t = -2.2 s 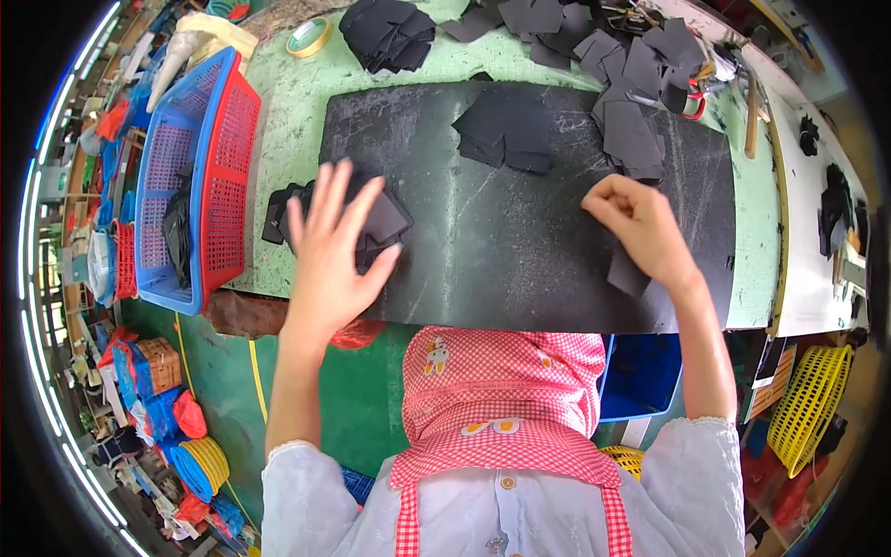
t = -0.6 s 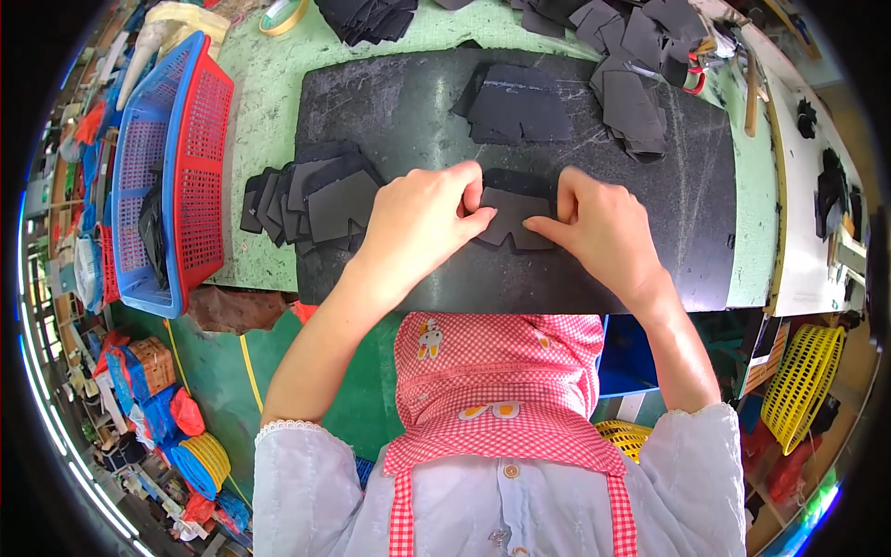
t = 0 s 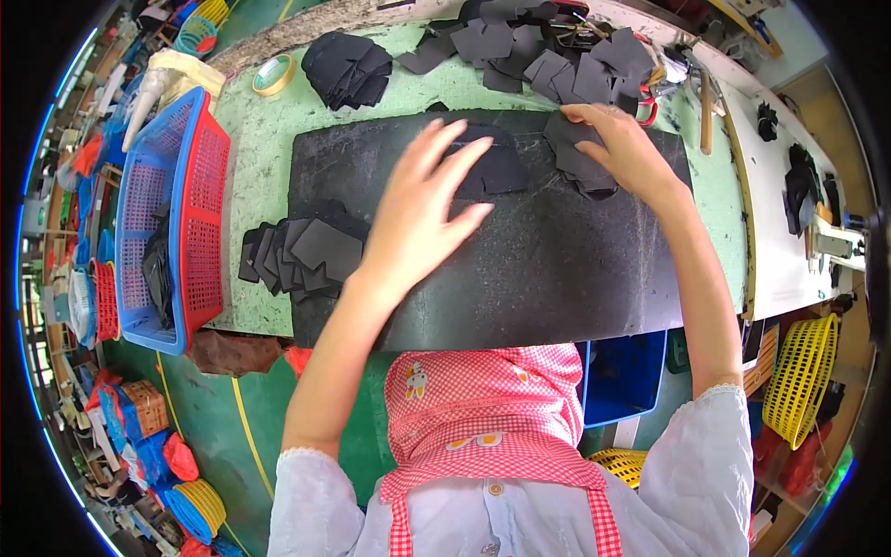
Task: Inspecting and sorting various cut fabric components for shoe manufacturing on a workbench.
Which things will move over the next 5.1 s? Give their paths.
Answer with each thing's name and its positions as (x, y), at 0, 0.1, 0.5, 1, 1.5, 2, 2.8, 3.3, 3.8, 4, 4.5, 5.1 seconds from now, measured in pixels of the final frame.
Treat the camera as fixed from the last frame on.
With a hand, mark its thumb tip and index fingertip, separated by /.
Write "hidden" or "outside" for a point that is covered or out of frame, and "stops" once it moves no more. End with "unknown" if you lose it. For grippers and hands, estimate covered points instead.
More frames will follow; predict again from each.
black notched fabric piece: (494, 160) (482, 154) (491, 161) (402, 116) (487, 299) (475, 251) (350, 217) stops
grey notched fabric piece: (578, 143) (570, 140) (571, 137) (512, 201) (485, 273) (476, 283) (351, 248) stops
black notched fabric piece: hidden hidden hidden (491, 159) (491, 159) (491, 159) (491, 159) (492, 165) (507, 162) (506, 161) (500, 154) (467, 221)
grey notched fabric piece: hidden hidden hidden hidden hidden hidden hidden (584, 142) (589, 169) (626, 182) (576, 203) (508, 267)
left hand: (471, 203)/(473, 146) (499, 201)/(505, 154) (478, 147)/(473, 139) (384, 131)/(381, 129) (457, 274)/(444, 279) (453, 280)/(438, 285) (503, 199)/(498, 141) (502, 186)/(501, 162) (505, 186)/(502, 162) (503, 185)/(500, 160) (495, 165)/(494, 153) (473, 266)/(459, 257)
right hand: (582, 139)/(568, 110) (583, 145)/(567, 116) (587, 153)/(590, 142) (529, 201)/(544, 192) (502, 275)/(508, 274) (494, 285)/(512, 297) (576, 134)/(572, 99) (612, 177)/(616, 161) (614, 204)/(621, 190) (631, 205)/(637, 188) (557, 217)/(569, 201) (497, 246)/(512, 244)

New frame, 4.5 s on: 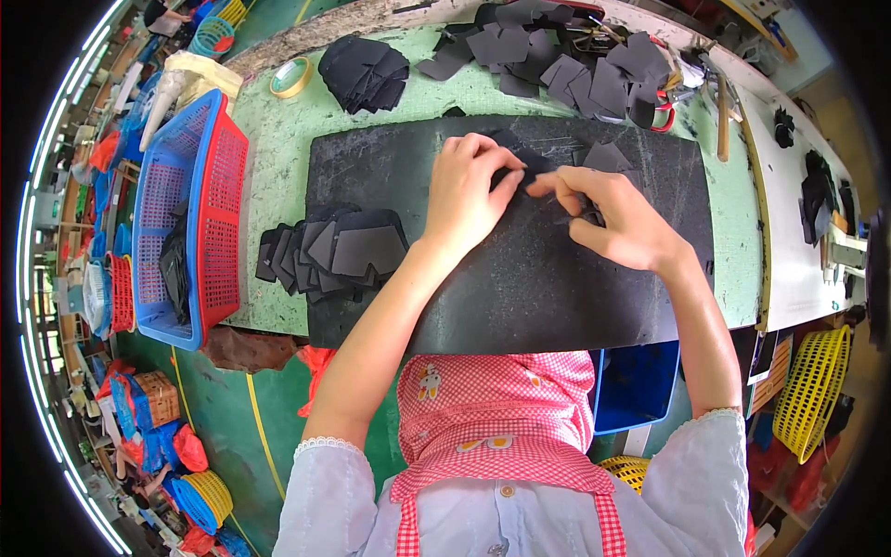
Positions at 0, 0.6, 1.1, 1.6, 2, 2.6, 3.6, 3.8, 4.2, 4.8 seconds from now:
black notched fabric piece: (518, 160) (484, 227) (487, 235) (400, 225) hidden hidden hidden hidden hidden hidden
grey notched fabric piece: (592, 212) (523, 274) (501, 266) (422, 247) (347, 246) (347, 246) (347, 246) (347, 246) (347, 246) hidden
black notched fabric piece: hidden (515, 172) (515, 172) (515, 172) (533, 173) (504, 159) (523, 288) (509, 246) (511, 243) hidden
grey notched fabric piece: hidden hidden hidden hidden (624, 210) (623, 204) (519, 248) (513, 280) (513, 276) (365, 216)
left hand: (512, 171)/(512, 159) (488, 271)/(475, 262) (479, 276)/(461, 289) (400, 252)/(401, 188) (537, 203)/(535, 166) (536, 189)/(530, 173) (498, 261)/(484, 268) (492, 280)/(476, 296) (489, 289)/(478, 283) (469, 218)/(469, 154)
right hand: (573, 225)/(585, 209) (513, 252)/(528, 250) (520, 253)/(535, 260) (573, 214)/(561, 183) (606, 193)/(603, 158) (611, 198)/(617, 184) (538, 238)/(542, 247) (535, 272)/(547, 283) (536, 268)/(556, 262) (623, 194)/(609, 162)

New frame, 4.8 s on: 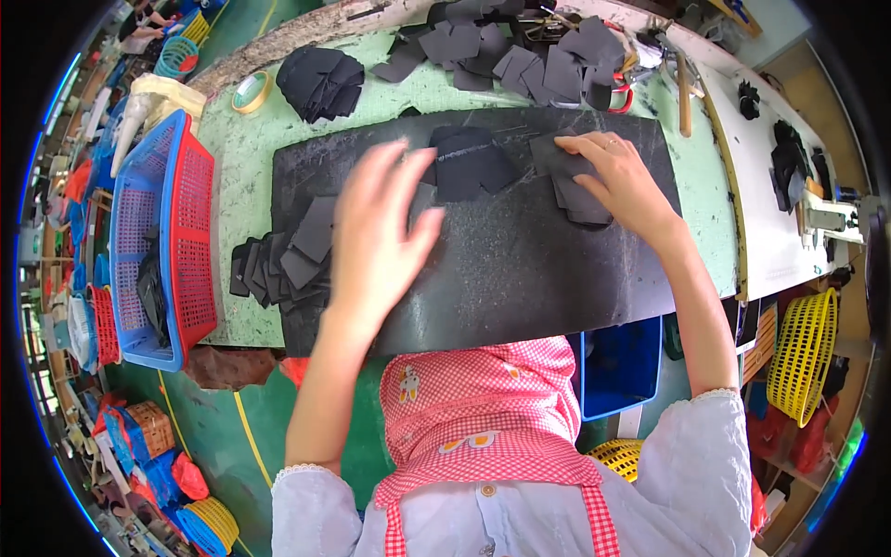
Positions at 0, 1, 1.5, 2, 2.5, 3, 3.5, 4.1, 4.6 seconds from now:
black notched fabric piece: (473, 162) (481, 260) (476, 292) (476, 292) (467, 243) hidden hidden hidden hidden
grey notched fabric piece: (582, 188) (593, 192) (516, 266) (475, 266) (467, 277) (314, 214) stops
black notched fabric piece: hidden (452, 164) (452, 164) (452, 164) (452, 164) (452, 164) (474, 221) (475, 227) (482, 220)
grey notched fabric piece: hidden hidden hidden (551, 300) (530, 309) (567, 250) (580, 256) (485, 258) (484, 253)
left hand: (426, 215)/(419, 150) (489, 301)/(492, 284) (488, 221)/(506, 240) (465, 252)/(454, 265) (459, 273)/(440, 275) (476, 347)/(504, 312) (489, 270)/(485, 235) (465, 269)/(447, 288) (464, 264)/(442, 273)
right hand: (582, 176)/(565, 145) (594, 179)/(594, 166) (538, 261)/(519, 221) (506, 265)/(511, 265) (495, 278)/(514, 280) (542, 208)/(567, 216) (548, 203)/(567, 211) (511, 251)/(522, 263) (509, 251)/(516, 217)

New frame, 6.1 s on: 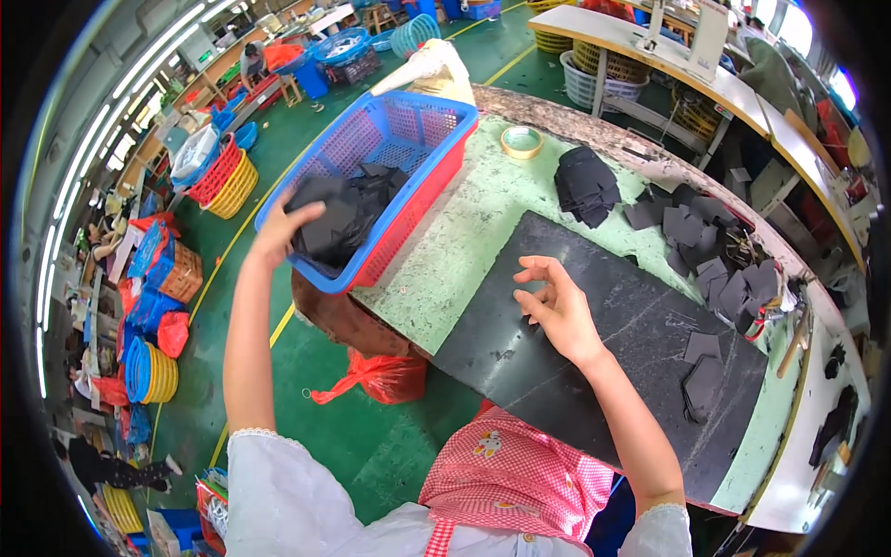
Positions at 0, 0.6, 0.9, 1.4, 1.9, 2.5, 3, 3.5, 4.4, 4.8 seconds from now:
pile of paired grey and black fabric pieces: (331, 220) (353, 219) stops
stack of black fabric pieces: (586, 185) (586, 185) (594, 193) (607, 274) (600, 275) (600, 275) (600, 275) (600, 275) (609, 272) (591, 271)
black notched fabric piece: hidden hidden hidden hidden (567, 215) (588, 386) (588, 386) (605, 372) (488, 280) (488, 280)
grey notched fabric piece: hidden hidden hidden (707, 385) (703, 387) (747, 372) (613, 391) (589, 395) (473, 295) (473, 295)
left hand: (330, 209)/(312, 183) (564, 215)/(566, 144) (588, 215)/(612, 177) (598, 292)/(617, 263) (572, 216)/(577, 204) (676, 438)/(695, 400) (612, 379)/(597, 389) (578, 393)/(560, 394) (603, 288)/(612, 271) (591, 223)/(577, 225)
right hand: (519, 300)/(528, 260) (667, 353)/(666, 341) (708, 387)/(707, 376) (700, 390)/(709, 361) (687, 396)/(704, 376) (752, 376)/(747, 376) (628, 403)/(631, 417) (605, 407)/(614, 414) (708, 385)/(719, 363) (706, 386)/(720, 372)

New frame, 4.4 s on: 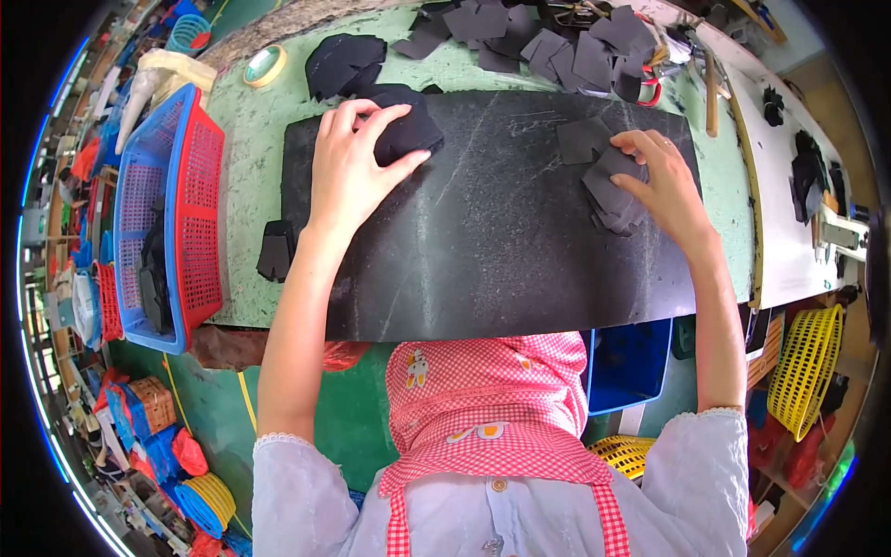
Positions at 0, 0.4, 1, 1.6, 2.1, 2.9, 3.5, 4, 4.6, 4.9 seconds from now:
stack of black fabric pieces: (401, 123) (386, 134) (423, 155) (437, 153) stops
black notched fabric piece: hidden hidden (436, 139) hidden hidden (432, 240) hidden hidden hidden hidden
grey notched fabric piece: (613, 181) (611, 182) (516, 211) (464, 247) (430, 260) (436, 277) (252, 236) stops
black notched fabric piece: hidden hidden hidden (413, 152) (413, 152) (413, 152) (423, 152) (435, 149) (434, 201) (434, 227)
grey notched fabric piece: hidden hidden hidden hidden hidden hidden (523, 287) (510, 241) (467, 241) (451, 259)
left hand: (405, 144)/(403, 120) (346, 89)/(339, 101) (426, 143)/(420, 136) (412, 229)/(440, 234) (402, 239)/(403, 242) (407, 290)/(397, 265) (420, 182)/(406, 139) (448, 157)/(437, 153) (445, 255)/(432, 260) (426, 269)/(411, 287)
right hand: (620, 178)/(620, 146) (618, 180)/(626, 157) (542, 212)/(540, 191) (484, 231)/(468, 221) (508, 243)/(506, 248) (464, 270)/(486, 260) (494, 261)/(501, 250) (476, 205)/(472, 194) (446, 209)/(460, 213) (467, 247)/(486, 258)

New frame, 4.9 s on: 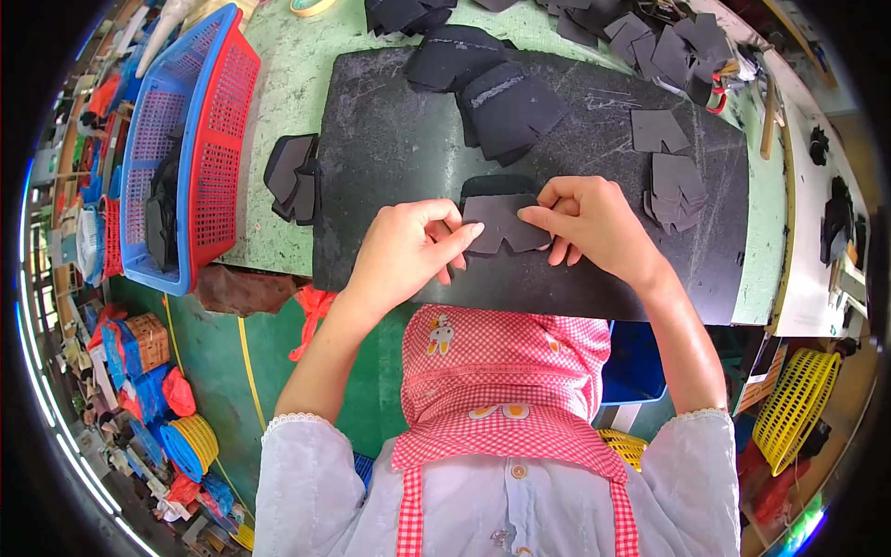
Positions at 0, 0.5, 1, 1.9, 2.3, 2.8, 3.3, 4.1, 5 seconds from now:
grey notched fabric piece: (504, 223) (501, 227) (319, 192) (319, 192) (319, 192) (319, 192) (319, 192) (319, 192) hidden
black notched fabric piece: (512, 107) (512, 107) (528, 112) (524, 101) (522, 104) (499, 222) (507, 246) (493, 189) hidden
grey notched fabric piece: (677, 184) (677, 184) (671, 185) (674, 192) (668, 207) (559, 160) (493, 193) (491, 228) (331, 193)
black notched fabric piece: hidden hidden hidden hidden hidden (513, 107) (513, 107) (513, 107) (459, 45)
left hand: (477, 229)/(457, 245) (467, 219)/(489, 166) (519, 149)/(522, 91) (506, 86)/(497, 81) (503, 85)/(494, 83) (491, 242)/(487, 224) (460, 177)/(459, 189) (452, 224)/(454, 197) (437, 73)/(430, 63)
right hand: (526, 213)/(541, 228) (520, 221)/(527, 181) (678, 189)/(676, 153) (673, 189)/(681, 170) (650, 207)/(656, 189) (566, 174)/(547, 144) (620, 188)/(610, 202) (529, 225)/(545, 210) (553, 154)/(537, 125)

